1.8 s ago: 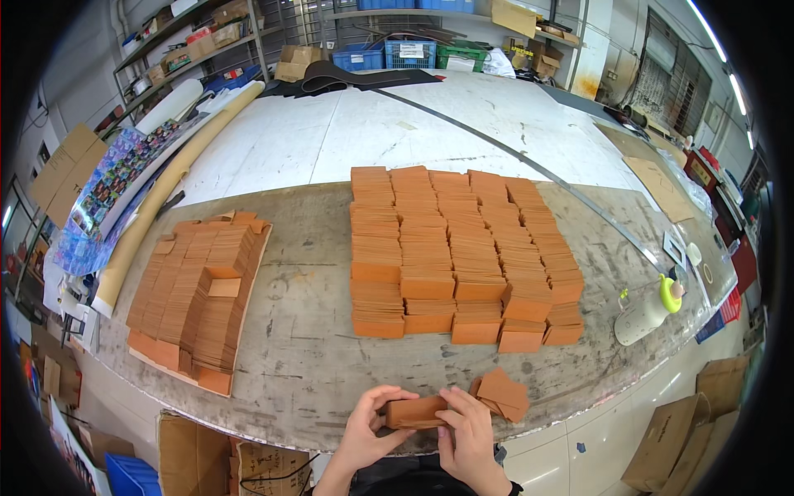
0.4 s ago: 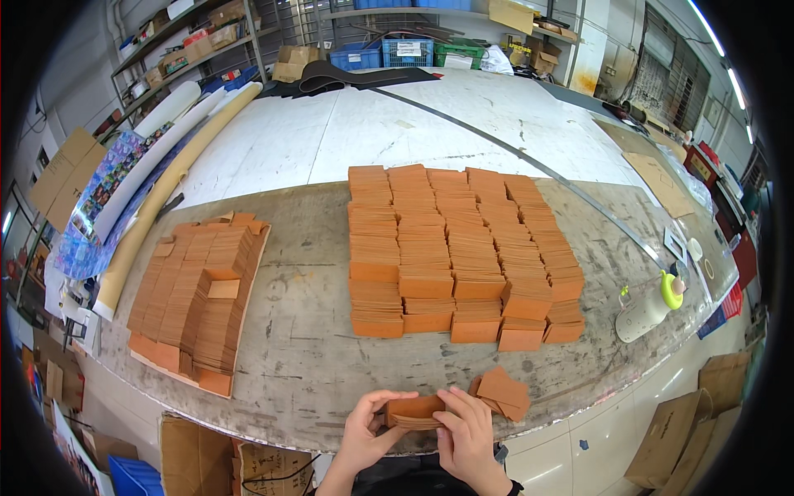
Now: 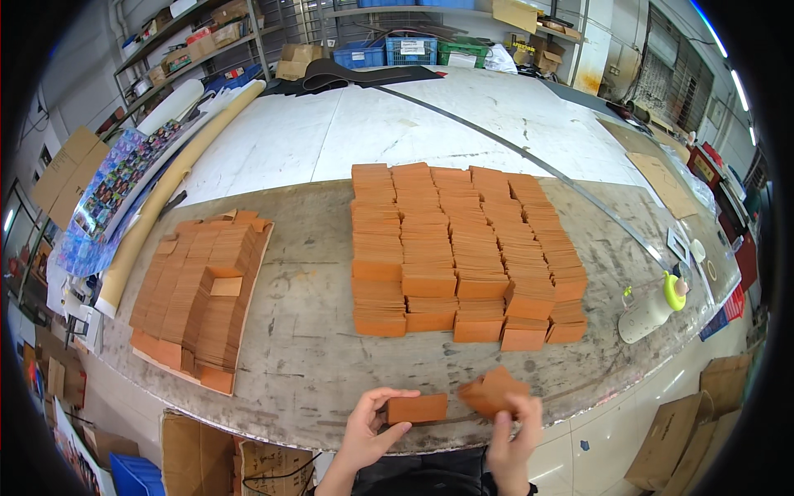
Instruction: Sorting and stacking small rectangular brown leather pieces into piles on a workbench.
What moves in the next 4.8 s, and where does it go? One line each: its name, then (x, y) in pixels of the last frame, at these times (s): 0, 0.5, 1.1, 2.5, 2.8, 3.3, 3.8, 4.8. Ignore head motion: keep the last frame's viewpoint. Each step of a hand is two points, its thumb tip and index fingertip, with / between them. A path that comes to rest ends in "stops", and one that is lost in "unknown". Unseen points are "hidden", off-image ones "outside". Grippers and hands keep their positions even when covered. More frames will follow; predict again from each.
right hand: (492, 421)/(500, 407) (438, 426)/(440, 396) (372, 493)/(353, 460) (447, 425)/(446, 427) (447, 430)/(447, 427) (444, 427)/(438, 421) stops

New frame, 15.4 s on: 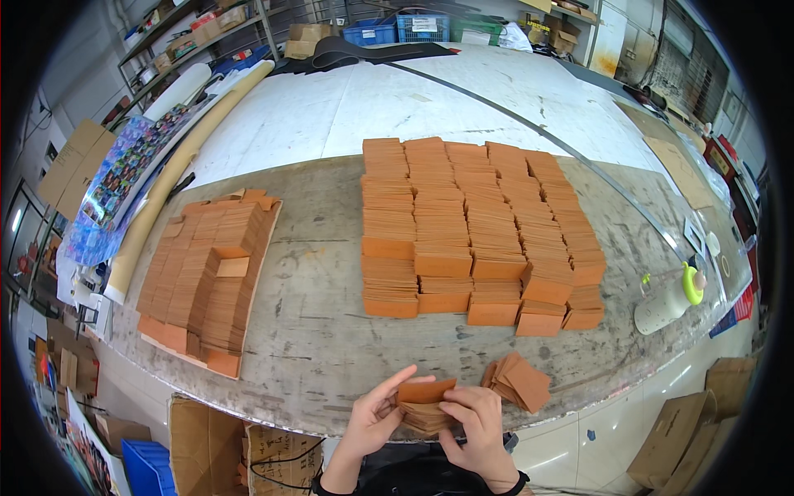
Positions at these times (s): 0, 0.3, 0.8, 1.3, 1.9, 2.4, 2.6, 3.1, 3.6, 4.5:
stack of brown leather pieces: (424, 404) (424, 404) (423, 401) (423, 402) (419, 401) (420, 404) (420, 404) (421, 404) (420, 401) (510, 403)
left hand: (404, 410)/(415, 365) (407, 417)/(414, 368) (403, 407)/(407, 369) (402, 406)/(408, 371) (399, 401)/(395, 366) (401, 402)/(402, 370) (401, 403)/(403, 371) (398, 401)/(403, 371) (395, 401)/(400, 372) (438, 433)/(436, 394)
right hand: (443, 429)/(444, 406) (444, 427)/(446, 403) (447, 421)/(448, 397) (443, 425)/(445, 400) (441, 434)/(437, 415) (444, 430)/(442, 411) (444, 427)/(442, 403) (440, 427)/(441, 403) (439, 424)/(440, 397) (508, 420)/(526, 392)

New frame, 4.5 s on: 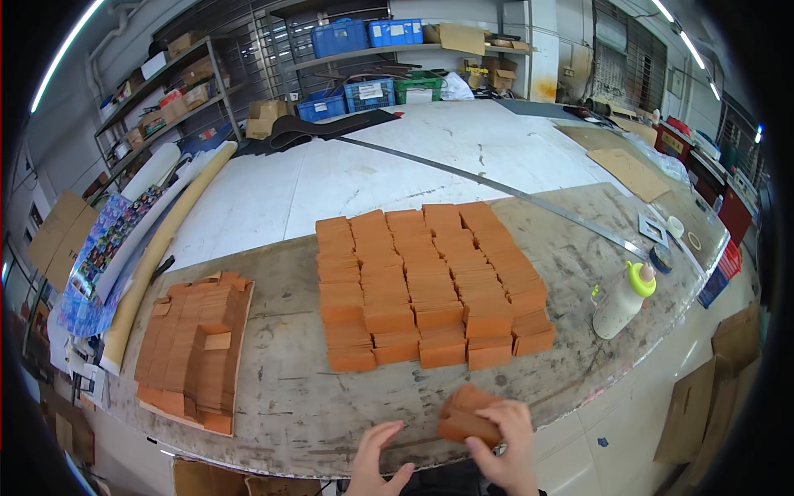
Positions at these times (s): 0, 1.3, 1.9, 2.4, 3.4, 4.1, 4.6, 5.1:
stack of brown leather pieces: (469, 427) (399, 432) (398, 432) (400, 433) (406, 438) (400, 441) (405, 433) (325, 433)
small bunch of brown leather pieces: (471, 399) (397, 403) hidden hidden hidden hidden hidden hidden
left hand: (411, 462)/(399, 427) (417, 451)/(404, 405) (422, 451)/(407, 404) (426, 454)/(402, 404) (425, 455)/(398, 403) (418, 456)/(383, 403) (416, 454)/(395, 408) (418, 453)/(395, 409)
right hand: (472, 442)/(481, 415) (417, 452)/(416, 410) (415, 413)/(423, 393) (421, 423)/(426, 398) (422, 426)/(423, 400) (403, 429)/(410, 404) unknown

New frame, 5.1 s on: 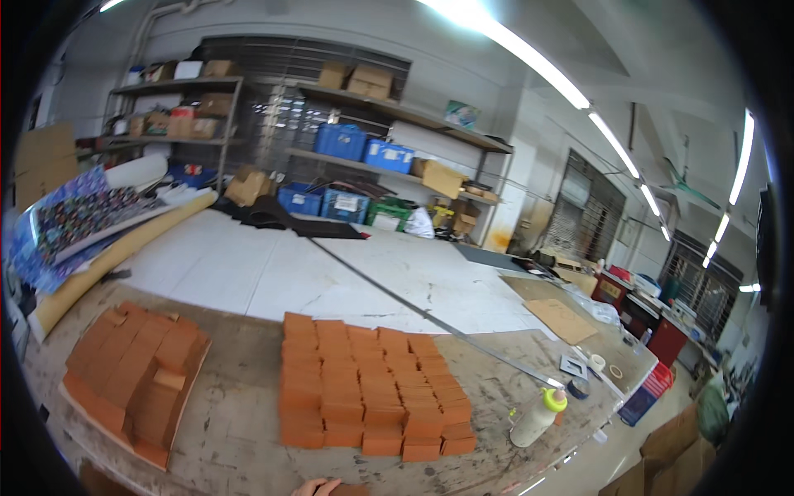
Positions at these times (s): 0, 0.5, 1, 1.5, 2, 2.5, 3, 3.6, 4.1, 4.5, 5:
stack of brown leather pieces: (280, 490) outside outside (427, 344) stops
tan rectangular leather piece: (169, 379) (169, 379) (169, 379) (169, 379) (169, 379) (169, 379) (169, 379) (169, 379) (180, 383) (186, 371) (193, 397)
left hand: outside/(338, 482) outside/(343, 487) outside/(348, 483) outside/(312, 483) outside/(316, 490) outside/(321, 491) outside/(325, 487) outside/(302, 494) outside/(329, 488) outside/(327, 491) outside

